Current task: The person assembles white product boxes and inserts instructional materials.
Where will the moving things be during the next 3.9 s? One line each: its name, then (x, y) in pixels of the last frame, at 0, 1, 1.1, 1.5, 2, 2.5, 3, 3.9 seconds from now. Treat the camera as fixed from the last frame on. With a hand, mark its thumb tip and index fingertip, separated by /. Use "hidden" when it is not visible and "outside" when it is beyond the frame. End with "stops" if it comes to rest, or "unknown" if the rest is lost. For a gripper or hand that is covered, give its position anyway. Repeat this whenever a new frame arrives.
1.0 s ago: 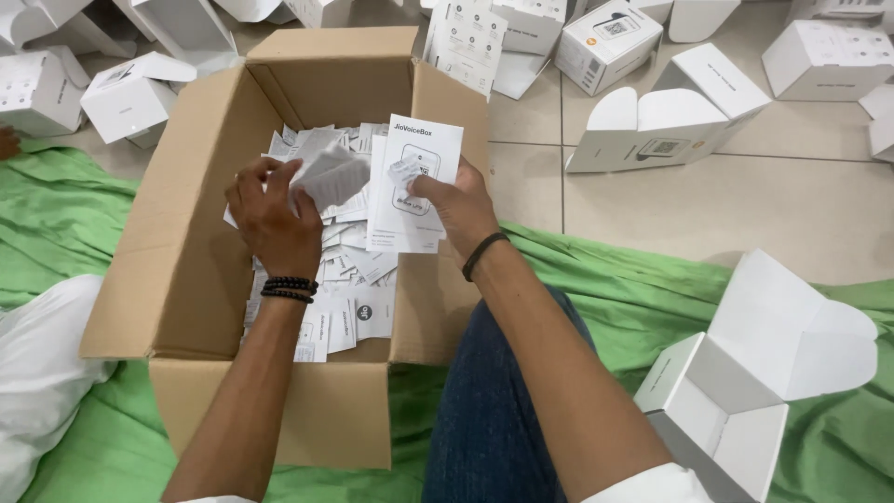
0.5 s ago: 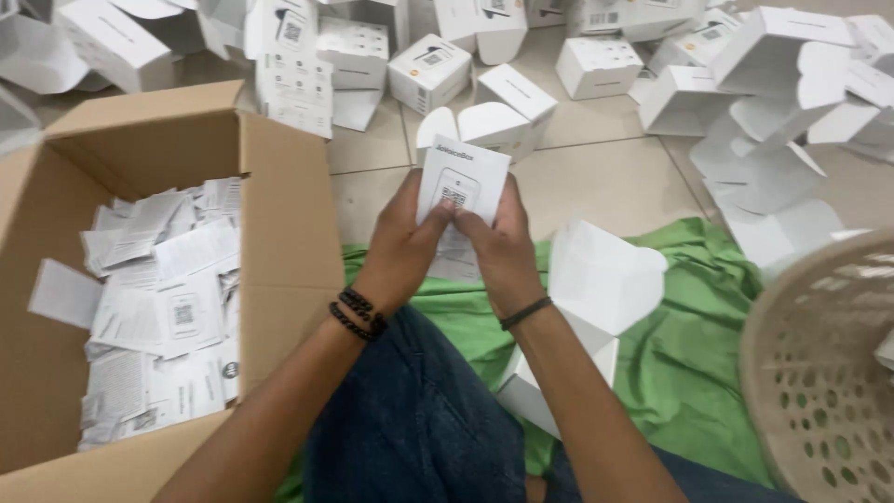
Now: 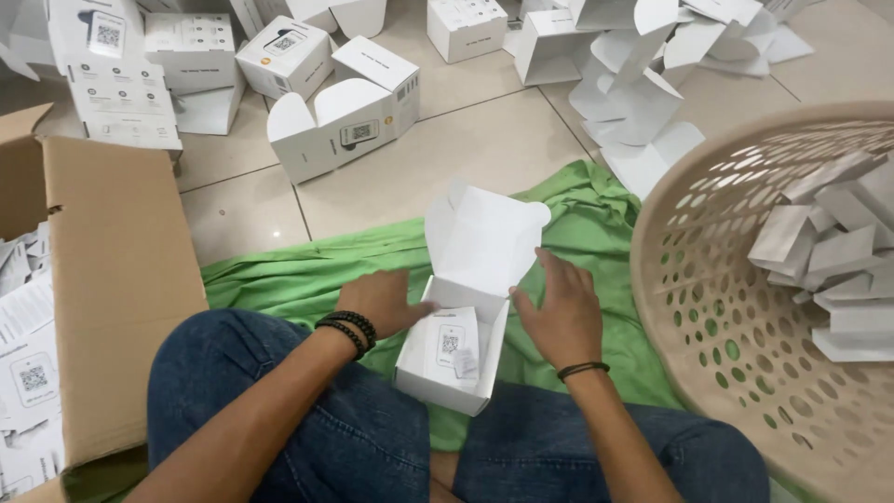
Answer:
folded white cardboard insert: hidden (810, 229) (803, 229) (785, 257) (635, 236) (509, 296) (492, 298) (500, 288)
open white product box: (455, 333) (511, 293) (511, 293) (511, 293) (511, 293) (511, 293) (508, 314) (505, 298)
left hand: (432, 298)/(399, 280) (707, 287)/(705, 270) (728, 303)/(729, 284) (731, 282)/(723, 259) (625, 220)/(588, 188) (503, 270)/(477, 274) (471, 279)/(464, 274) (567, 319)/(561, 291)
right hand: (513, 298)/(539, 252) (790, 258)/(807, 245) (777, 256)/(789, 242) (829, 285)/(835, 280) (703, 274)/(699, 260) (515, 296)/(532, 254) (509, 285)/(487, 269) (624, 371)/(624, 351)

